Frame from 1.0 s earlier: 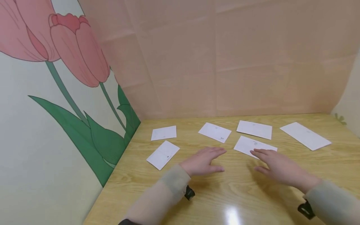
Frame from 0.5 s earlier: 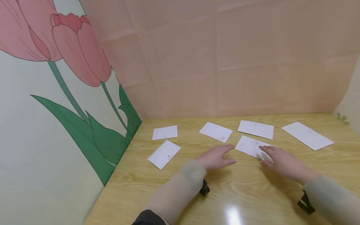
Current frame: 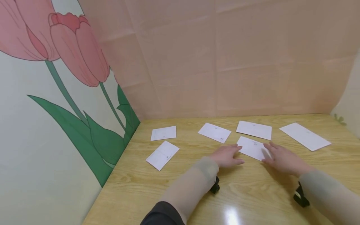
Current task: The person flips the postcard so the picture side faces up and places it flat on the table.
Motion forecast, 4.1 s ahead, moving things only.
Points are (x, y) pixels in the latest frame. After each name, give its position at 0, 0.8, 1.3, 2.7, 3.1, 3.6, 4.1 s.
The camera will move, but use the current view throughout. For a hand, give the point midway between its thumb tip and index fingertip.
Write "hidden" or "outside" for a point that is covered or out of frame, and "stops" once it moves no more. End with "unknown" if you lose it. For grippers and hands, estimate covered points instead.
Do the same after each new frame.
postcard with red front and white back: (254, 148) (254, 150) (252, 152) (230, 161) (224, 164) (221, 168) (220, 170)
right hand: (269, 153) (268, 158) (266, 160) (245, 168) (239, 170) (237, 173) (239, 171)

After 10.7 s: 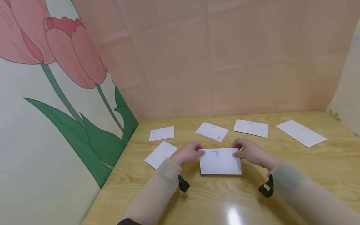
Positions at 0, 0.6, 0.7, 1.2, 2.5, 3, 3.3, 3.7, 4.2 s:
left hand: (211, 152) (212, 152) (212, 152) (212, 159) (214, 175) stops
right hand: (239, 153) (242, 150) (242, 151) (244, 158) (243, 175) (243, 177) (238, 179) (218, 178) (216, 179)

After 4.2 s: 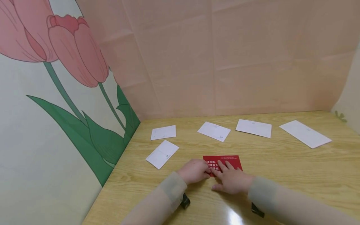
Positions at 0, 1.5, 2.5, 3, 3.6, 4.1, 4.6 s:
postcard with red front and white back: (222, 166) (268, 166) (301, 169) (320, 168) (325, 168) stops
white postcard with green stripe: (163, 154) (162, 153) (188, 163) (203, 170) (210, 173) (214, 174) (217, 175)
left hand: (217, 176) (182, 157) unknown
right hand: (218, 179) (264, 180) (295, 182) (310, 177) (327, 194) (330, 191) (308, 161)

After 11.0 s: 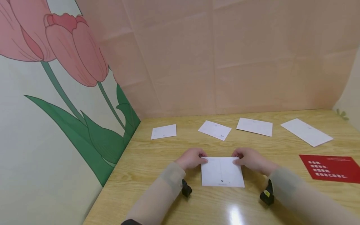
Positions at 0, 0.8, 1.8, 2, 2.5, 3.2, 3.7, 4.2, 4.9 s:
white postcard with green stripe: (222, 171) (224, 160) (224, 152) (224, 155) (224, 159) (223, 163) stops
left hand: (214, 161) (216, 152) (216, 154) (216, 156) (216, 164) (217, 174) (218, 177) (220, 182) (241, 185)
right hand: (240, 161) (243, 151) (246, 153) (246, 157) (245, 165) (246, 175) (246, 179) stops

